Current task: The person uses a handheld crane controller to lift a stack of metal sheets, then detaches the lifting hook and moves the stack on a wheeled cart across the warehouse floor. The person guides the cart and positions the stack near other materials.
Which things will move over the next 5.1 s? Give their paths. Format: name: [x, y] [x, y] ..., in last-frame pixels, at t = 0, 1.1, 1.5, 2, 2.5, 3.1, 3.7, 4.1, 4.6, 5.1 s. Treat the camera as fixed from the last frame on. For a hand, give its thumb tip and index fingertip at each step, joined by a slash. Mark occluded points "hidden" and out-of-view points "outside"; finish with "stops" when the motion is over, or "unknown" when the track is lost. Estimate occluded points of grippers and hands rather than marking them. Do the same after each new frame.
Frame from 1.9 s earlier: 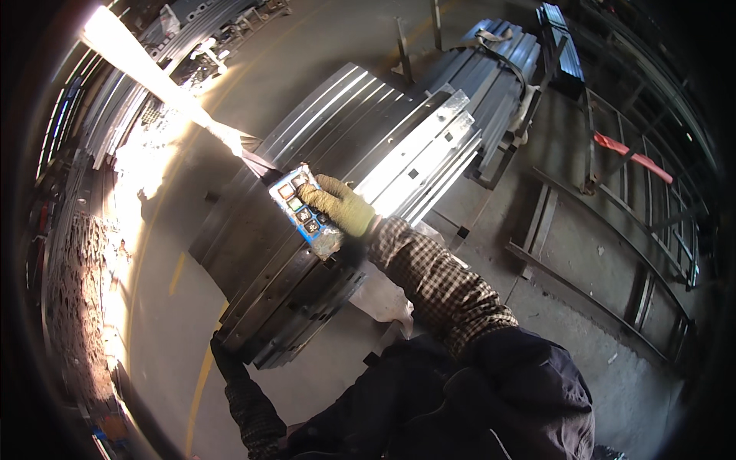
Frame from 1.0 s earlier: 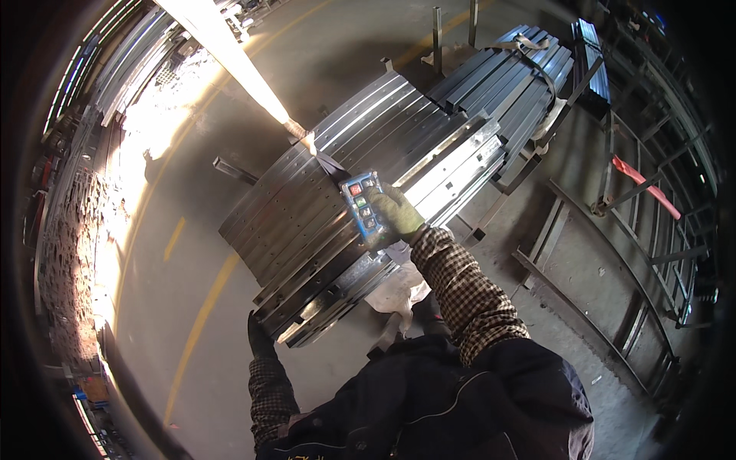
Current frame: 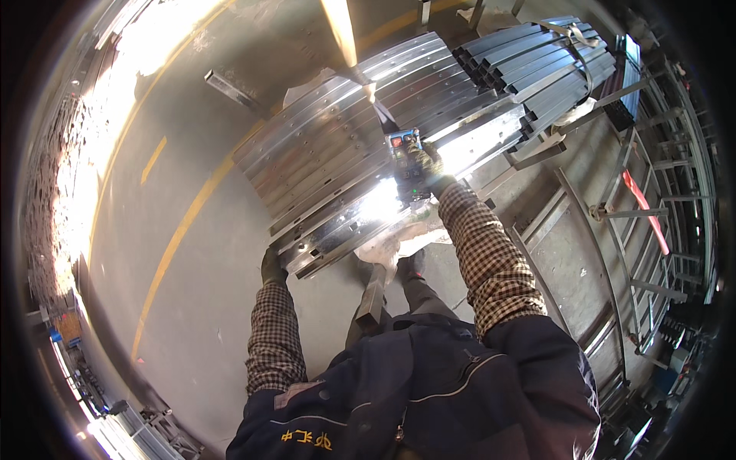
blue handheld crane controller: [408, 163] [449, 288] [445, 295] [484, 196] [507, 60] [520, 15] [466, 57] [491, 109] [525, 136] [545, 102]
bundle of perforated metal tubes: [374, 155] [374, 170] [390, 179] stops
crane hook with yellow block: hidden hidden outside outside [387, 122] [346, 107] [377, 12] outside outside outside
beige lifting sling: [362, 80] [371, 116] [391, 136] [391, 136] [400, 134] [388, 134] [384, 212] stops
left hand: [271, 246]/[280, 239] [313, 281]/[308, 274] [319, 315]/[326, 315] [338, 203]/[332, 190] [412, 106]/[414, 103] [371, 86]/[369, 76] [325, 50]/[286, 47] [322, 14]/[291, 12] [323, 47]/[305, 34] [274, 54]/[288, 51]
right hand: [410, 147]/[409, 144] [449, 266]/[440, 271] [450, 274]/[438, 276] [514, 185]/[485, 163] [528, 38]/[492, 18] outside [493, 25]/[455, 22] [521, 78]/[483, 74] [551, 107]/[524, 106] [586, 83]/[547, 63]

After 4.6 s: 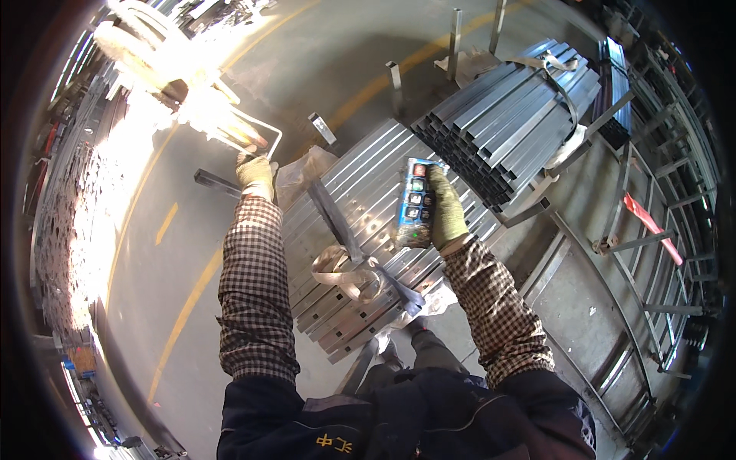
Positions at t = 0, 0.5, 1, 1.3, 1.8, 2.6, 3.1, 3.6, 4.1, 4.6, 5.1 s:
blue handheld crane controller: [417, 202] [413, 171] [338, 34] outside outside hidden hidden [282, 39] hidden hidden hidden
crane hook with yellow block: [236, 129] [197, 175] [129, 239] [107, 377] hidden hidden hidden hidden hidden hidden hidden
left hand: [269, 154]/[256, 145] [220, 186]/[229, 180] [186, 181]/[181, 169] [177, 225]/[171, 186] [149, 227]/[145, 178] [72, 223]/[51, 168] [52, 217]/[42, 202] unknown
right hand: [437, 167]/[417, 173] [450, 135]/[412, 130] outside outside unknown

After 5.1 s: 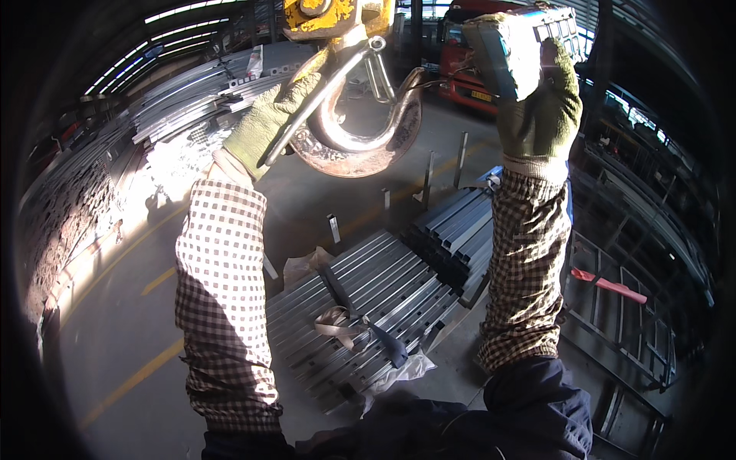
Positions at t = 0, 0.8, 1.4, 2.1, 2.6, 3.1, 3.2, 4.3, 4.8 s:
blue handheld crane controller: [523, 51] [577, 209] [647, 282] [699, 344] [671, 380] hidden hidden hidden hidden
crane hook with yellow block: [354, 121] [475, 129] [689, 212] hidden hidden hidden hidden hidden hidden
left hand: [276, 118]/[281, 95] [425, 113]/[439, 77] [361, 380]/[363, 380] outside [399, 430]/[397, 431] [460, 369]/[461, 371] [461, 362]/[459, 365] [521, 282]/[517, 288] [547, 202]/[543, 205]
right hand: [511, 57]/[527, 35] [600, 211]/[576, 185] [661, 292]/[655, 269] unknown

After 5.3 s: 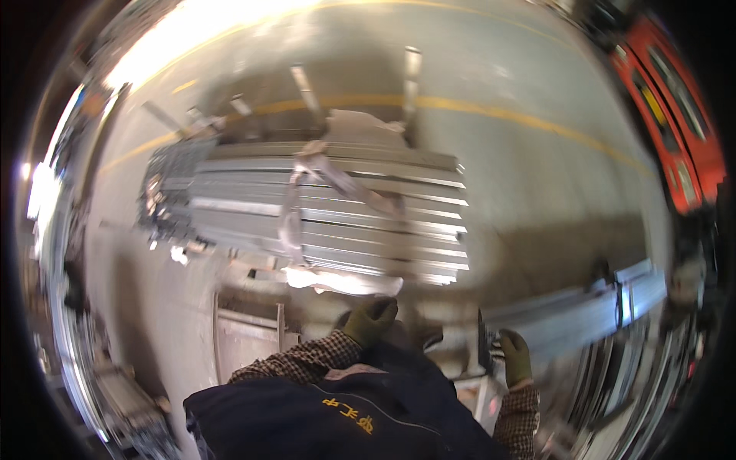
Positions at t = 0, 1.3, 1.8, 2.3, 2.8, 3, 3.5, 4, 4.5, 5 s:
bundle of perforated metal tubes: [170, 195] [170, 195] [181, 174] [193, 171] [202, 174] [200, 172] [212, 163] [205, 137] [243, 85] [319, 64]
beige lifting sling: [155, 201] [155, 201] hidden hidden hidden hidden hidden [192, 140] [228, 79] [267, 63]
wheeled cart with upright posts: [265, 213] [281, 185] [276, 194] [283, 197] [289, 201] [288, 201] [296, 204] [299, 185] [325, 166] [359, 153]
strapped bundle of plain square tubes: [333, 213] [333, 213] [327, 210] [318, 207] [314, 206] [311, 206] [311, 205] [301, 194] [306, 188] [318, 182]
left hand: [395, 307]/[396, 304] [359, 315]/[352, 316] [350, 319]/[346, 320] [345, 314]/[341, 316] [338, 314]/[332, 318] [336, 316]/[330, 318] [332, 319]/[326, 323] [324, 320]/[320, 321] [312, 332]/[308, 334] [300, 339]/[293, 339]
right hand: [504, 338]/[501, 332] [408, 51]/[413, 34] [407, 54]/[410, 43] [408, 56]/[414, 45] [412, 59]/[418, 48] [415, 61]/[422, 52] [421, 69]/[428, 59] [437, 77]/[443, 66] [462, 86]/[463, 84] [487, 104]/[487, 102]

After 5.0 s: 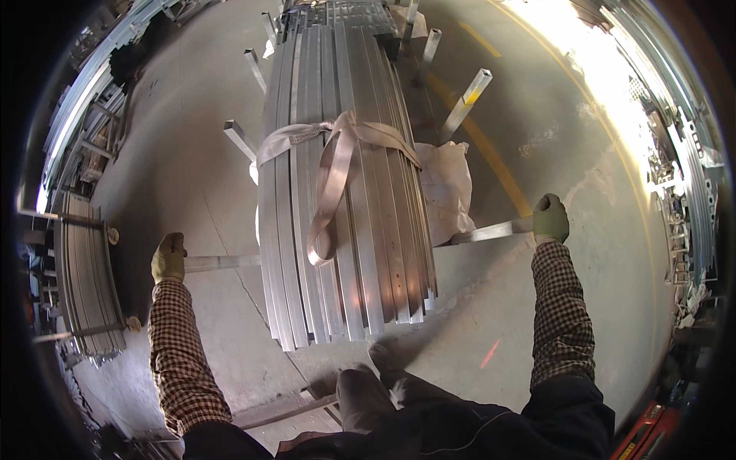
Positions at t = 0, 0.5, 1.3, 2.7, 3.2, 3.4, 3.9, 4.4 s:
bundle of perforated metal tubes: [333, 14] [338, 9] outside outside outside outside [327, 5] [321, 23]
beige lifting sling: [302, 1] outside outside outside outside outside outside [308, 13]
wheeled cart with upright posts: [336, 121] [343, 127] [321, 110] [313, 116] [311, 124] [307, 136] [304, 162] [304, 208]
strapped bundle of plain square tubes: [342, 178] [346, 188] [332, 174] [319, 178] [313, 186] [312, 197] [310, 222] [313, 264]
left hand: [179, 237]/[180, 237] [180, 242]/[180, 244] [182, 222]/[184, 227] [184, 212]/[185, 214] [186, 212]/[186, 212] [183, 215]/[184, 216] [187, 225]/[190, 226] [188, 254]/[190, 252]
right hand: [545, 199]/[547, 200] [551, 204]/[552, 206] [554, 202]/[554, 205] [551, 229]/[552, 234] [542, 250]/[543, 254] [549, 258]/[549, 261] [552, 289]/[555, 290] [553, 325]/[556, 325]

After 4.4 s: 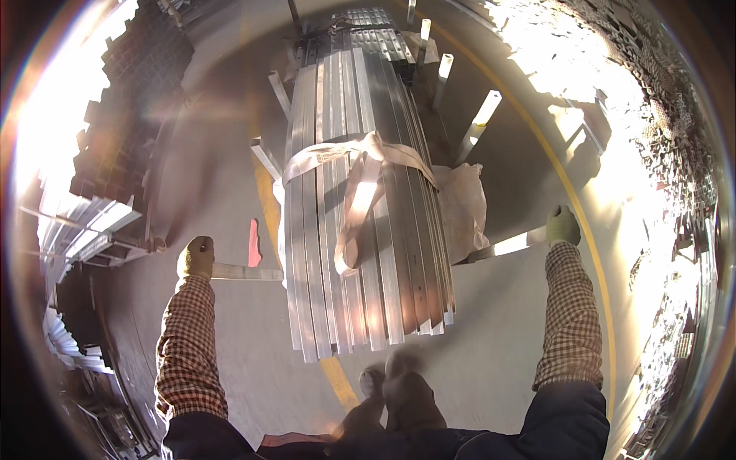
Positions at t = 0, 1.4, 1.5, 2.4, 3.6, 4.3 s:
bundle of perforated metal tubes: [351, 32] [338, 23] [340, 22] [341, 26] [312, 20] [315, 23]
beige lifting sling: [342, 25] [329, 18] [328, 16] [319, 15] [297, 10] [299, 13]
wheeled cart with upright posts: [359, 138] [358, 144] [359, 141] [372, 181] [331, 146] [333, 145]
strapped bundle of plain square tubes: [363, 195] [369, 203] [370, 208] [390, 252] [343, 211] [342, 211]
left hand: [208, 237]/[207, 240] [204, 272]/[198, 273] [207, 282]/[201, 283] [224, 334]/[217, 330] [199, 270]/[197, 270] [196, 267]/[195, 266]
right hand: [558, 207]/[560, 213] [547, 190]/[549, 195] [552, 195]/[554, 201] [576, 219]/[574, 223] [562, 213]/[563, 220] [559, 209]/[560, 212]

